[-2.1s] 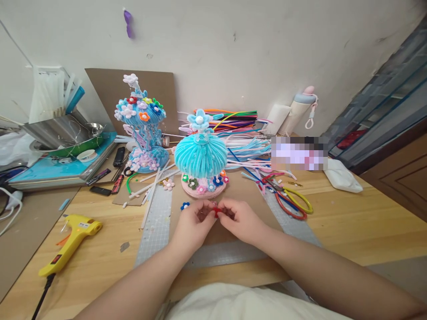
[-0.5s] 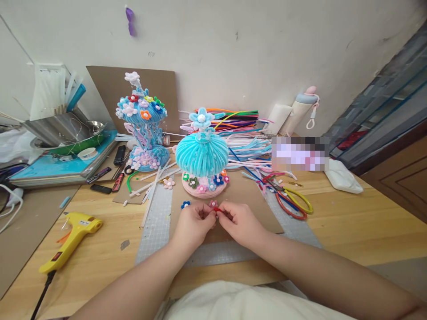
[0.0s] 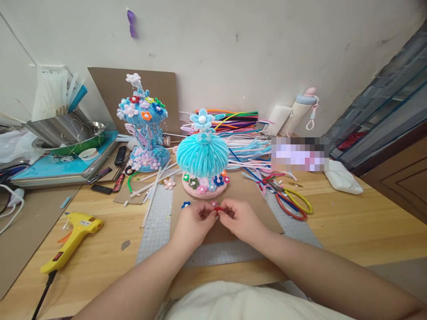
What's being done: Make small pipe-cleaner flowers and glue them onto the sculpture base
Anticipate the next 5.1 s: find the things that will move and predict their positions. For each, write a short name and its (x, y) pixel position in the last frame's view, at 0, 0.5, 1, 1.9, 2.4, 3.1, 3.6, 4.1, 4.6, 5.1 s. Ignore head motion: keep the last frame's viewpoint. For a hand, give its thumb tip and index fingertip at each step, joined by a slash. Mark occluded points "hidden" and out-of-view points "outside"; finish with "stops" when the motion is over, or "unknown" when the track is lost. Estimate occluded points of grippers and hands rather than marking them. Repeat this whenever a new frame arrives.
red pipe-cleaner flower: (218, 210) (218, 209) (231, 213) stops
left hand: (216, 213)/(217, 215) (215, 211)/(216, 213) (206, 211)/(211, 212) (211, 214)/(213, 218) (213, 212)/(213, 217) (216, 212)/(214, 214) (213, 212)/(215, 212) stops
right hand: (219, 213)/(221, 219) (220, 210)/(221, 216) (232, 202)/(240, 211) (227, 202)/(224, 204) (227, 207)/(217, 205) (227, 209)/(220, 209) (220, 225)/(219, 228) (222, 223)/(216, 225) (222, 219)/(219, 223) (221, 213)/(220, 218)

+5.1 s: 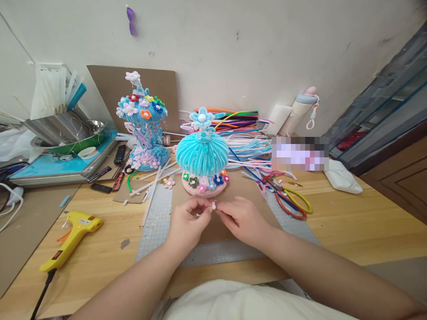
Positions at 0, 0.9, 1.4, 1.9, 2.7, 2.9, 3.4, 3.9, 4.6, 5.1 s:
white pipe-cleaner piece: (213, 206) (215, 206) (217, 215) (229, 235) (230, 260) (228, 244) (219, 247) (225, 248) (223, 268) (239, 239)
left hand: (212, 208)/(213, 209) (214, 208)/(214, 208) (211, 215)/(214, 216) (221, 257)/(234, 251) (233, 250)/(229, 260) (226, 240)/(229, 238) (225, 257)/(224, 263) (224, 253)/(228, 253) (226, 253)/(228, 272) (236, 240)/(234, 232)
right hand: (220, 212)/(219, 217) (219, 215)/(215, 220) (224, 213)/(219, 213) (236, 253)/(236, 256) (243, 252)/(234, 261) (231, 235)/(233, 244) (239, 256)/(234, 268) (228, 249)/(233, 257) (242, 264)/(233, 268) (237, 238)/(234, 244)

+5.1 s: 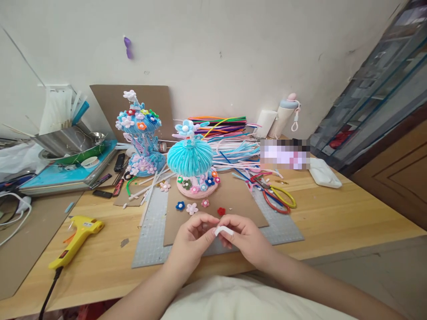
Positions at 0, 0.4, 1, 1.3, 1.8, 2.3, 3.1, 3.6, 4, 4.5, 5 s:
white pipe-cleaner piece: (222, 229) (223, 214) (233, 209) (243, 204) (239, 194) (245, 198) (248, 189) (244, 186) (251, 186) stops
scissors with red and yellow handles: (271, 194) (271, 194) (282, 192) (293, 185) (272, 228) (269, 229) (270, 213) (267, 215) (266, 212) stops
left hand: (219, 230)/(218, 224) (223, 221)/(223, 220) (238, 216)/(232, 216) (246, 209)/(241, 208) (240, 202)/(236, 202) (243, 207)/(242, 208) (248, 193)/(248, 194) (244, 190)/(244, 191) (249, 191)/(248, 193) stops
right hand: (220, 228)/(219, 234) (234, 211)/(232, 213) (283, 192)/(278, 190) (280, 192)/(285, 187) (263, 237)/(275, 234) (255, 233)/(269, 234) (256, 210)/(270, 221) (254, 215)/(268, 221) (255, 216)/(263, 215) (255, 214)/(261, 217) (256, 211)/(267, 222)

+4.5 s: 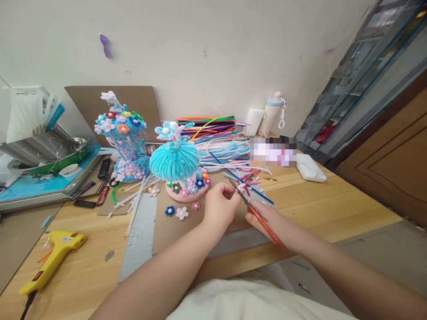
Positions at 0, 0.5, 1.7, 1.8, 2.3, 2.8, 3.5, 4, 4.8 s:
scissors with red and yellow handles: (255, 212) (257, 211) (248, 201) (245, 201) (243, 198) stops
left hand: (238, 192)/(236, 195) (239, 193)/(237, 196) (136, 267)/(134, 276) (135, 268)/(135, 276) (137, 267)/(137, 275) (139, 260)/(141, 267) (134, 264)/(139, 267) (137, 264)/(140, 263) (137, 265)/(139, 262)
right hand: (244, 215)/(251, 218) (245, 212)/(256, 222) (254, 193)/(259, 192) (251, 195)/(255, 195) (248, 205)/(248, 205) (246, 205)/(247, 206) (245, 206)/(247, 208) stops

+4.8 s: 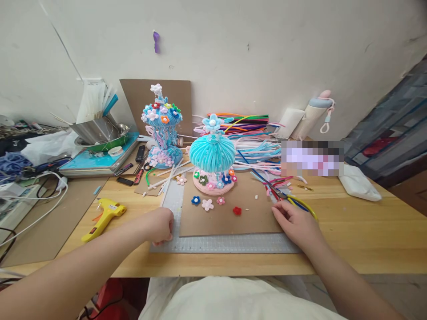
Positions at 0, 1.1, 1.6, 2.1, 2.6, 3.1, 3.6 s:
white pipe-cleaner piece: hidden hidden (224, 227) (229, 224) (228, 220) (228, 224) (227, 226)
left hand: (168, 238)/(170, 236) (168, 235)/(169, 241) (226, 228)/(220, 226) (229, 223)/(229, 223) (230, 221)/(230, 220) (230, 224)/(229, 224) (227, 224)/(227, 230)
right hand: (274, 210)/(274, 212) (272, 210)/(271, 210) (231, 231)/(229, 229) (233, 225)/(234, 227) (234, 219)/(235, 220) (234, 227)/(233, 226) (236, 228)/(233, 230)

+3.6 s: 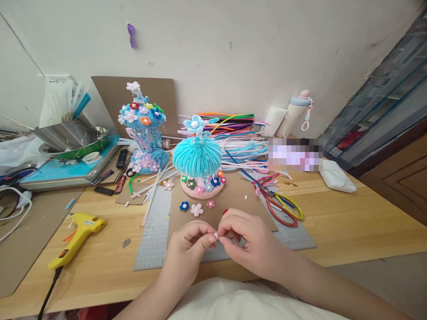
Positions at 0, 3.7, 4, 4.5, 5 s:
white pipe-cleaner piece: (216, 236) (221, 232) (222, 232) (222, 228) (242, 202)
yellow hot glue gun: (79, 234) (178, 261) (178, 260) (168, 259) (103, 235)
left hand: (217, 234)/(217, 240) (177, 271)/(182, 281) (178, 272)/(186, 277) (166, 268)/(179, 259) (108, 238)/(102, 237)
right hand: (226, 238)/(223, 240) (222, 234)/(226, 232) (222, 235)/(226, 233) (221, 227)/(225, 227) (242, 202)/(244, 205)

